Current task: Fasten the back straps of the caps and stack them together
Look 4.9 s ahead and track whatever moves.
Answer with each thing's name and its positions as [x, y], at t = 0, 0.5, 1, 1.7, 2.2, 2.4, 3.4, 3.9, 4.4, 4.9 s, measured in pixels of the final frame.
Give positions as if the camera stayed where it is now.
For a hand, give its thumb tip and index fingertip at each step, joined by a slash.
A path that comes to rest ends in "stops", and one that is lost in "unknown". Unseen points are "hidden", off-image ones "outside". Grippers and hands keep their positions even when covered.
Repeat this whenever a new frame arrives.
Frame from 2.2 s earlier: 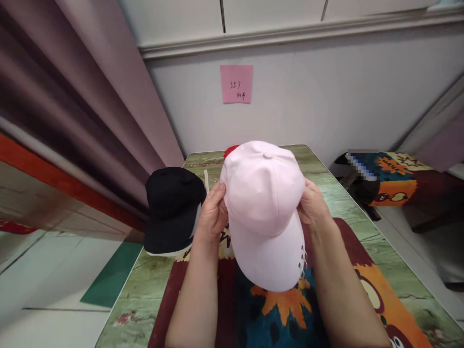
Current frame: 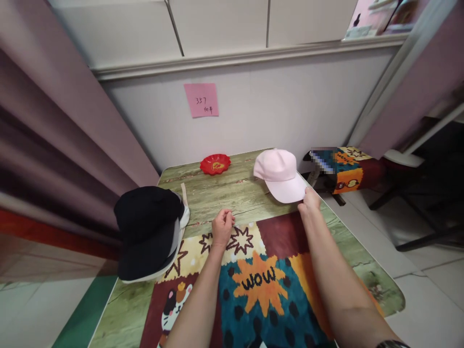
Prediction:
black baseball cap: [147, 229] [147, 229] [147, 229] [147, 229] [151, 234] [152, 233] [238, 201] [232, 202] [231, 207] [230, 208]
left hand: [231, 212]/[232, 213] [230, 213]/[232, 214] [231, 214]/[232, 214] [236, 218]/[237, 218] [154, 204]/[133, 199] [144, 208]/[131, 206] [192, 194]/[205, 197] [204, 200]/[206, 195] [208, 208]/[210, 207] [212, 207]/[218, 203]

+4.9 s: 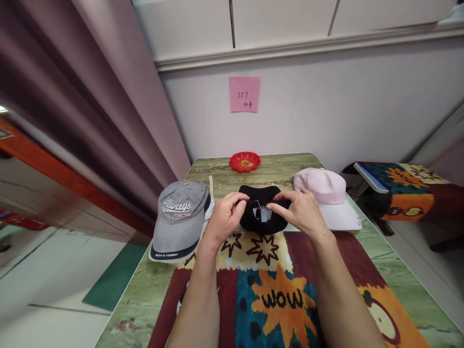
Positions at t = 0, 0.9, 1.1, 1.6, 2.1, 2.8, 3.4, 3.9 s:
left hand: [244, 203]/[251, 201] [248, 198]/[249, 198] [253, 200]/[254, 200] [263, 208]/[264, 197] [259, 202]/[258, 194] [262, 204]/[258, 194] [263, 205]/[258, 196] [264, 210]/[262, 199]
right hand: [268, 203]/[274, 203] [302, 182]/[293, 179] [284, 187]/[276, 190] [264, 197]/[264, 201] [276, 189]/[272, 195] [271, 194]/[277, 209] [269, 198]/[272, 208] [268, 201]/[269, 209]

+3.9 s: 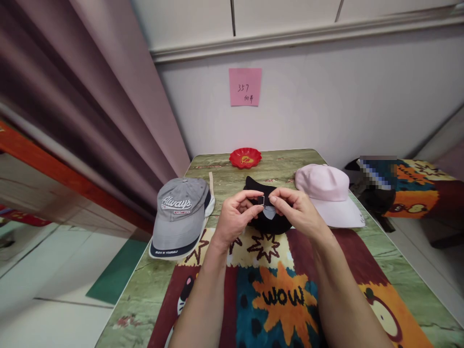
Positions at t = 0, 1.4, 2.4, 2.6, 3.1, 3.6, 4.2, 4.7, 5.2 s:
left hand: [265, 207]/[263, 196] [257, 200]/[252, 190] [263, 205]/[254, 201] [266, 208]/[259, 204] [272, 209]/[265, 203] [270, 213]/[263, 209] [266, 203]/[259, 201] [269, 206]/[263, 200] [269, 206]/[268, 200]
right hand: [269, 198]/[270, 207] [267, 195]/[261, 189] [266, 195]/[263, 198] [264, 197]/[259, 193] [270, 195]/[269, 199] [277, 197]/[279, 205] [268, 196]/[272, 200] [269, 196]/[273, 198] [270, 200]/[274, 204]

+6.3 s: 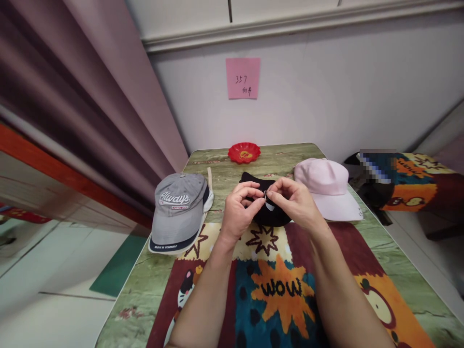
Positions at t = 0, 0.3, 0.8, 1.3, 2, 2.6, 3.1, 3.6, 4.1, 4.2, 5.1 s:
black baseball cap: [268, 204] [267, 204] [264, 204] [262, 203] [260, 202] [260, 203] [259, 203] [257, 201] [257, 202] [257, 202] [253, 201]
left hand: [266, 199]/[263, 199] [264, 200]/[263, 200] [260, 198]/[259, 201] [255, 196]/[253, 198] [244, 192]/[243, 186] [254, 195]/[248, 199] [253, 195]/[247, 196] [246, 193]/[240, 197] [252, 197]/[253, 195] [252, 197]/[253, 197] [228, 199]/[234, 197]
right hand: [268, 193]/[272, 197] [266, 194]/[271, 198] [265, 196]/[266, 198] [260, 198]/[254, 192] [261, 193]/[258, 186] [258, 197]/[253, 189] [257, 198]/[252, 191] [267, 196]/[265, 193] [262, 196]/[259, 196] [263, 194]/[262, 198] [280, 196]/[270, 181]

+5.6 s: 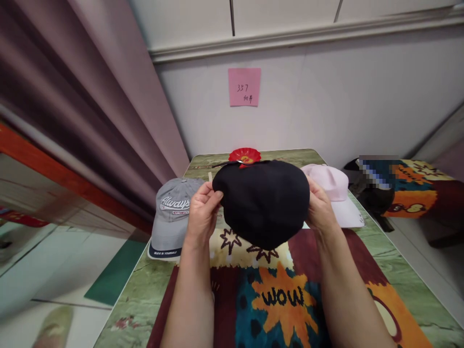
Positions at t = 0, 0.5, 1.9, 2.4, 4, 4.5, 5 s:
black baseball cap: [263, 201] [263, 213] hidden [327, 181] [322, 184] stops
left hand: [224, 192]/[221, 186] [233, 194]/[245, 187] [239, 192]/[242, 193] [242, 193]/[244, 194] [191, 192]/[170, 185] [173, 203]/[171, 203] unknown
right hand: [292, 186]/[291, 186] [283, 188]/[288, 186] unknown

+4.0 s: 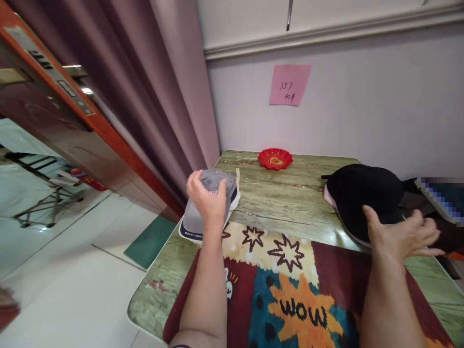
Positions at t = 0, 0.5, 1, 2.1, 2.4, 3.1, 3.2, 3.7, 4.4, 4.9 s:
gray baseball cap with 'Always' lettering: [214, 196] [213, 198] hidden [300, 205] [301, 198] [296, 217] [297, 220] [299, 223] [304, 225] [304, 226]
left hand: [224, 182]/[207, 172] [205, 189]/[204, 189] unknown
right hand: [364, 207]/[411, 207] [387, 203]/[401, 196] [333, 192]/[328, 190] [336, 198]/[332, 190] [327, 199]/[329, 190] [334, 193]/[327, 190] [338, 190]/[329, 190] [301, 202]/[305, 207] [304, 197]/[310, 210] [323, 192]/[318, 199]

